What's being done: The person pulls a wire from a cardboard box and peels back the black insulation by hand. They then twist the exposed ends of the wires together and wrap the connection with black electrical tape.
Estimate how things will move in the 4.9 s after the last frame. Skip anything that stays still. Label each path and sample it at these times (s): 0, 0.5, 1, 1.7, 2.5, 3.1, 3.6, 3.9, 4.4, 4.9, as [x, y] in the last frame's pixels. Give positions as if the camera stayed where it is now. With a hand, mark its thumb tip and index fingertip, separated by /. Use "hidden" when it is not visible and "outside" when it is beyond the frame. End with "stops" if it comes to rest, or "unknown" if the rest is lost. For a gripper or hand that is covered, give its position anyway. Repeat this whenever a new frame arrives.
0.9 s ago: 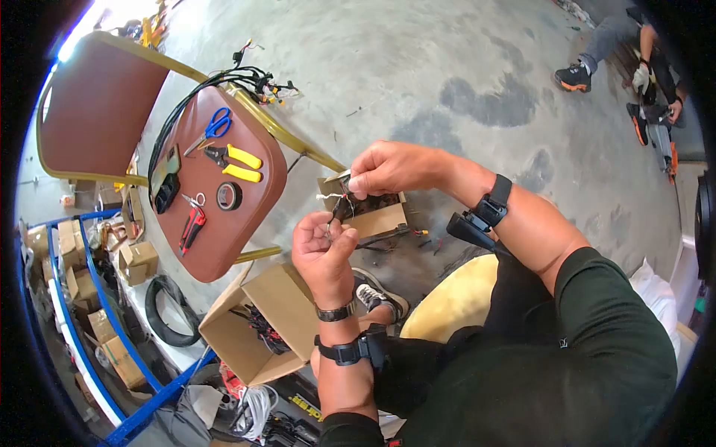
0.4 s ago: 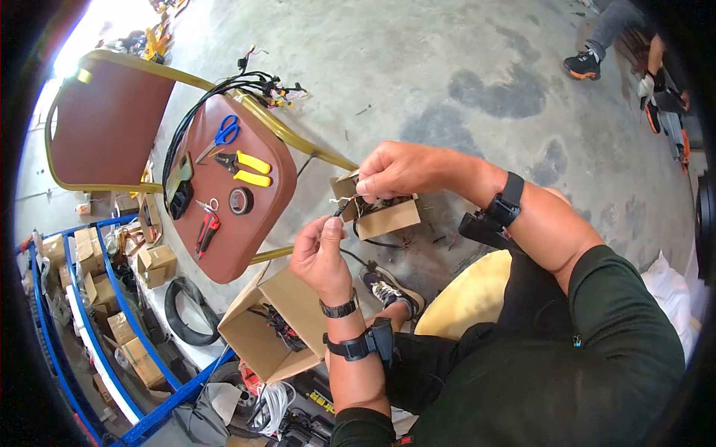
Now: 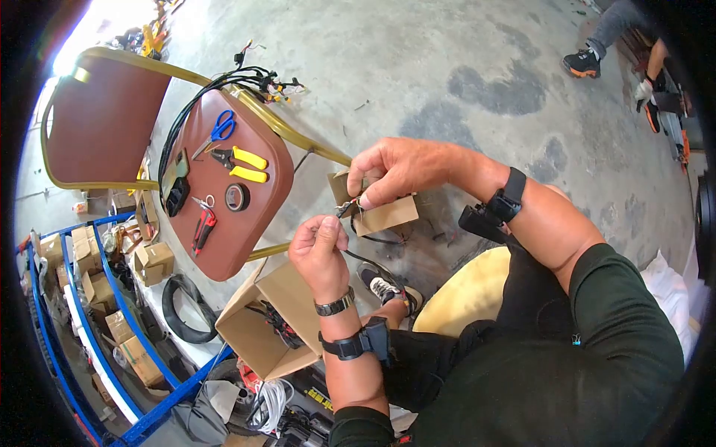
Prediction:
black cable with exposed wire ends: [346, 208] [355, 212] [354, 215] [355, 217] [354, 216] [352, 218] [353, 219] [356, 218] stops
left hand: [328, 217]/[332, 219] [338, 215]/[342, 222] [334, 220]/[341, 225] [341, 229]/[345, 225] [340, 229]/[340, 225] [338, 227]/[341, 225] [344, 224]/[345, 223] [349, 224]/[349, 222] [358, 227]/[356, 225] [346, 228]/[347, 226]
right hand: [363, 206]/[361, 201] [370, 210]/[370, 208] [372, 209]/[372, 211] [375, 209]/[377, 214] [370, 212]/[365, 211] [363, 210]/[364, 212] [364, 213]/[362, 214] [368, 211]/[366, 214] [372, 215]/[374, 215] [366, 200]/[366, 206]

